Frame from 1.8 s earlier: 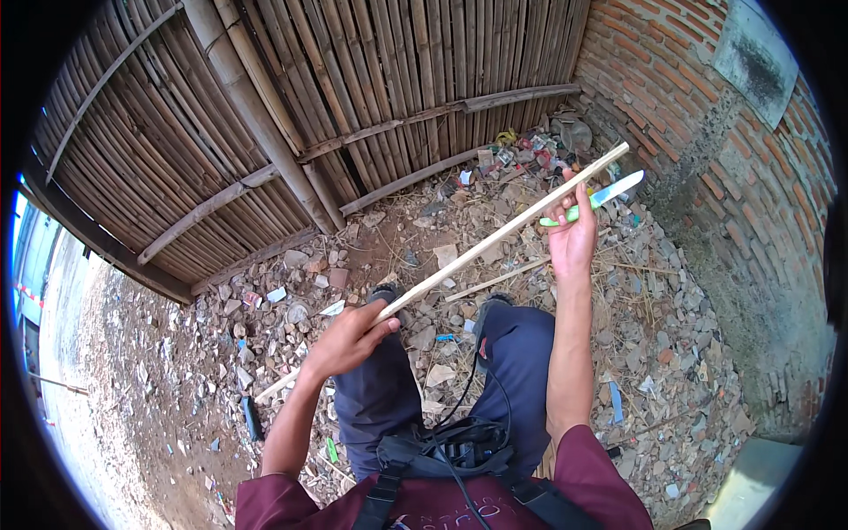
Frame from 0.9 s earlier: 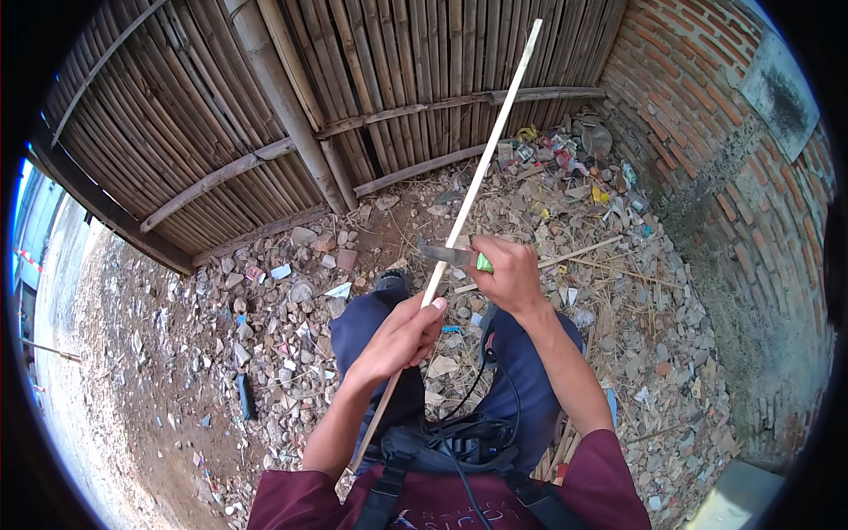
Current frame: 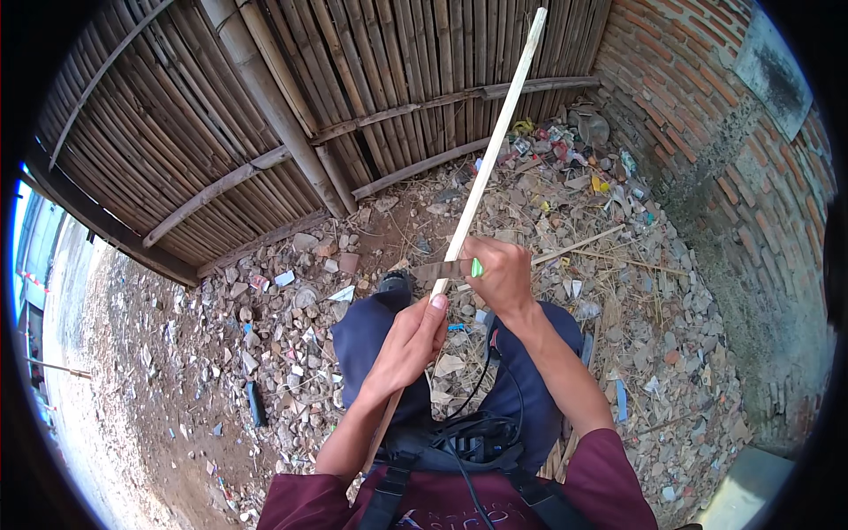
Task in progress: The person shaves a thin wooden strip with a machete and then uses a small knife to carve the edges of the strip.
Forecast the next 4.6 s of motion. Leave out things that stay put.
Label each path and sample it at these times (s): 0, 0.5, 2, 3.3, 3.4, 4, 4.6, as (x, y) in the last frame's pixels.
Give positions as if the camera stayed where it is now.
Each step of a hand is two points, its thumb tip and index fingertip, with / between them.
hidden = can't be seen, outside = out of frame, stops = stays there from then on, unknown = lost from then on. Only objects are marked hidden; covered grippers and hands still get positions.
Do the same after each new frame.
thin pale wooden strip: (461, 232) (470, 247) (476, 223) (482, 220) (483, 221) (482, 235) (498, 236)
small knife with green handle: (461, 269) (495, 215) (465, 258) (480, 246) (481, 246) (503, 219) (550, 165)
left hand: (439, 294)/(435, 328) (445, 308)/(437, 344) (450, 292)/(446, 319) (446, 305)/(440, 328) (447, 304)/(441, 328) (450, 312)/(443, 332) (434, 354)/(431, 365)
right hand: (464, 258)/(470, 254) (495, 217)/(499, 210) (471, 241)/(477, 239) (485, 239)/(488, 236) (485, 237)/(489, 235) (497, 213)/(504, 220) (549, 177)/(549, 161)

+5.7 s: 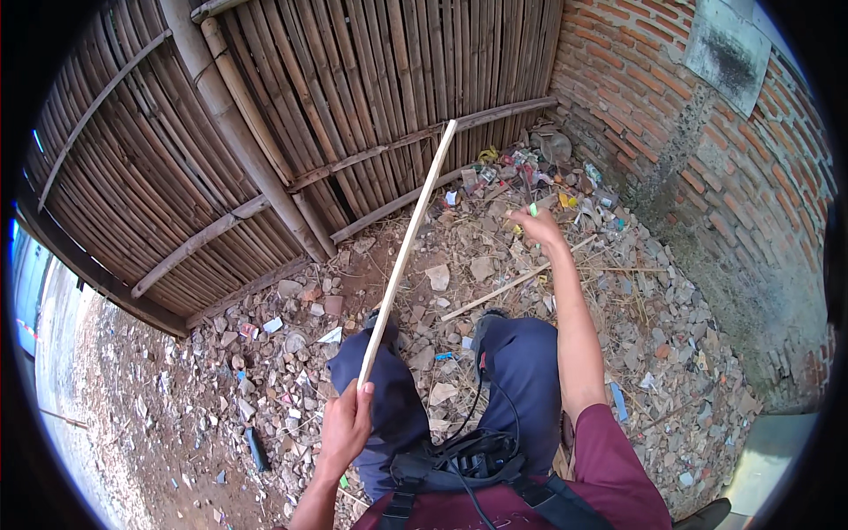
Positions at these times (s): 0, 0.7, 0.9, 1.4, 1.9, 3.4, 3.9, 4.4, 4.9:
thin pale wooden strip: (398, 272) (459, 268) (423, 252) (433, 242) (434, 241) (433, 234) (433, 226) (451, 246) (470, 257)
small knife with green handle: (531, 204) (521, 203) (514, 215) (437, 275) (436, 287) (441, 262) (445, 247) (491, 197) (533, 146)
left hand: (372, 382)/(367, 401) (402, 356)/(397, 371) (398, 340)/(390, 348) (410, 327)/(406, 332) (415, 320)/(409, 328) (416, 316)/(406, 326) (416, 320)/(406, 330) (413, 363)/(403, 371) (410, 394)/(402, 401)
right hand: (519, 206)/(521, 215) (494, 202)/(477, 203) (496, 218)/(480, 215) (442, 268)/(442, 265) (438, 277)/(440, 274) (446, 249)/(452, 249) (458, 230)/(459, 233) (501, 194)/(497, 192) (534, 154)/(534, 155)

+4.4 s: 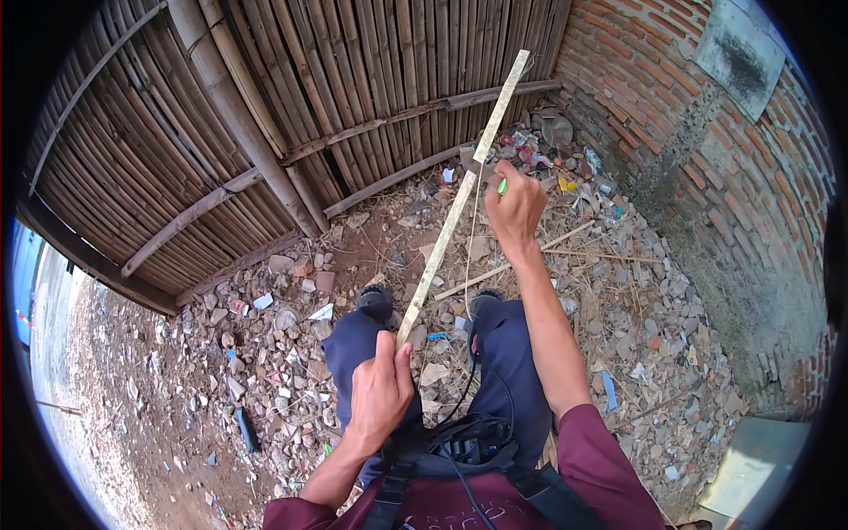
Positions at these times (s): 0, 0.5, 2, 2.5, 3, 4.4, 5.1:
thin pale wooden strip: (449, 225) (468, 238) (466, 234) (465, 236) (460, 229) (448, 179) (451, 171)
small knife with green handle: (490, 178) (535, 128) (483, 285) (457, 290) (453, 282) (452, 199) (452, 190)
left hand: (407, 347)/(396, 354) (403, 379)/(395, 386) (428, 321)/(433, 339) (430, 322)/(431, 336) (434, 321)/(422, 330) (438, 220)/(436, 233) (444, 215)/(435, 227)
right hand: (501, 174)/(496, 172) (536, 137)/(536, 137) (492, 273)/(493, 275) (459, 283)/(466, 283) (454, 255)/(459, 270) (458, 204)/(453, 197) (459, 197)/(457, 192)

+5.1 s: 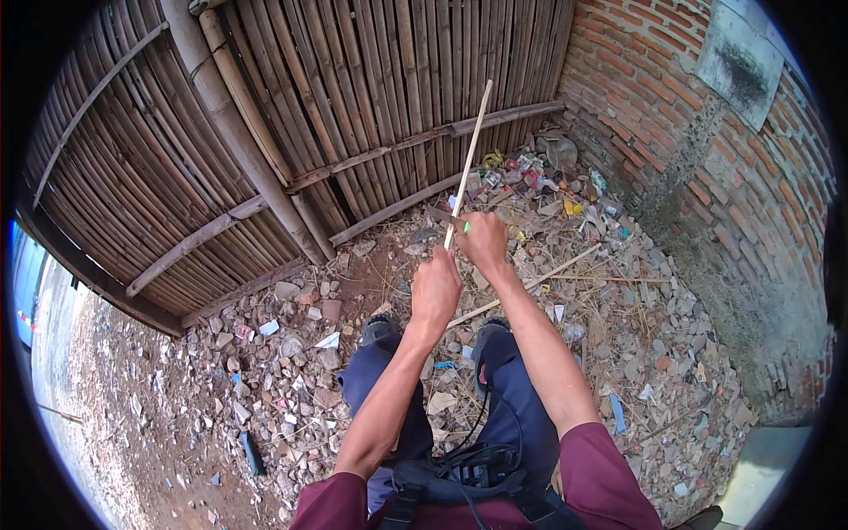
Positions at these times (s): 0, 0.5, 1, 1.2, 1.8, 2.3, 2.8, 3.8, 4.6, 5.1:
thin pale wooden strip: (457, 205) (459, 225) (467, 235) (473, 249) (466, 275) (452, 280) (445, 288) (439, 225) (435, 244) (455, 255)
small knife with green handle: (458, 223) (469, 213) (483, 208) (495, 209) (533, 204) (532, 195) (522, 202) (445, 242) (449, 231) (483, 207)
left hand: (451, 251)/(442, 262) (455, 261)/(444, 270) (456, 290)/(443, 298) (458, 309)/(444, 316) (436, 342)/(432, 359) (423, 349)/(422, 364) (422, 335)/(411, 317) (429, 261)/(431, 270) (429, 276)/(426, 287) (434, 320)/(427, 329)
right hand: (466, 230)/(463, 225) (472, 218)/(473, 207) (483, 219)/(488, 213) (495, 221)/(500, 215) (517, 204)/(519, 210) (505, 190)/(496, 195) (489, 199)/(482, 211) (453, 243)/(447, 238) (458, 230)/(453, 228) (487, 213)/(484, 206)

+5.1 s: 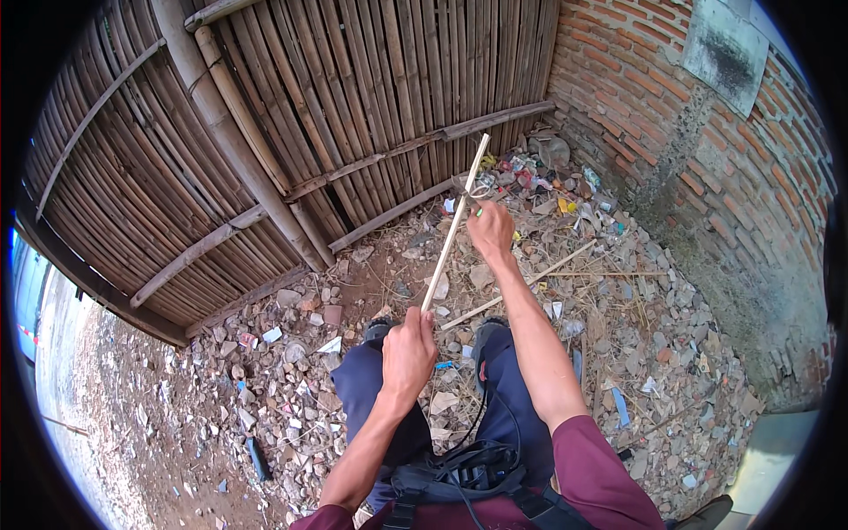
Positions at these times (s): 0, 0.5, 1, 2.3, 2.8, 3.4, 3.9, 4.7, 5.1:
thin pale wooden strip: (445, 252) (445, 290) (433, 298) (438, 256) (463, 284) (446, 264) (429, 255) (424, 252) (437, 267)
small knife with green handle: (473, 207) (524, 206) (510, 201) (457, 225) (504, 216) (474, 217) (447, 231) (443, 222) (474, 199)
left hand: (428, 315)/(421, 325) (418, 358)/(415, 369) (412, 349)/(414, 366) (435, 272)/(434, 289) (454, 308)/(449, 319) (440, 281)/(440, 294) (422, 266)/(423, 292) (419, 263)/(417, 291) (428, 285)/(424, 313)
right hand: (477, 213)/(475, 206) (518, 212)/(511, 217) (482, 201)/(468, 201) (463, 232)/(465, 232) (502, 221)/(504, 222) (473, 223)/(472, 215) (452, 234)/(448, 229) (448, 221)/(447, 222) (478, 208)/(478, 198)

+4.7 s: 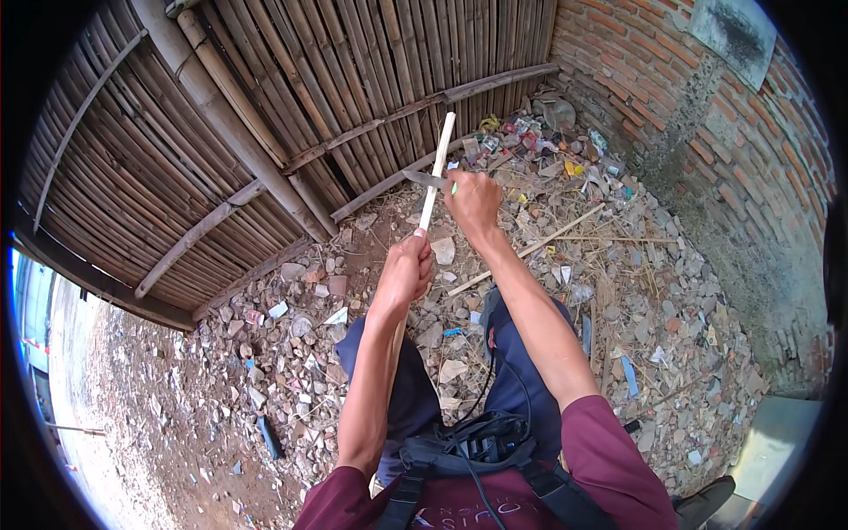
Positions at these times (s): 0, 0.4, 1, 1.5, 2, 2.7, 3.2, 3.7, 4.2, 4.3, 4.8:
thin pale wooden strip: (425, 216) (441, 231) (441, 232) (447, 243) (433, 272) (431, 247) (432, 245) (434, 208) (448, 207) (447, 205) (437, 203)
small knife with green handle: (445, 184) (478, 159) (475, 163) (481, 164) (526, 174) (515, 160) (516, 162) (501, 174) (470, 227) (466, 227) (460, 234)
left hand: (420, 228)/(420, 258) (432, 251)/(428, 280) (432, 253)/(429, 284) (437, 265)/(434, 296) (421, 301)/(421, 329) (416, 283)/(420, 304) (430, 274)/(434, 280) (430, 227)/(438, 238) (441, 235)/(448, 249) (440, 233)/(446, 250) (430, 231)/(435, 251)
right hand: (451, 184)/(449, 184) (482, 169)/(481, 158) (477, 166)/(477, 159) (482, 165)/(481, 162) (521, 176)/(523, 175) (486, 152)/(477, 163) (479, 160)/(474, 165) (478, 183)/(480, 181) (468, 237)/(470, 220) (465, 239)/(465, 218) (472, 250)/(460, 219)

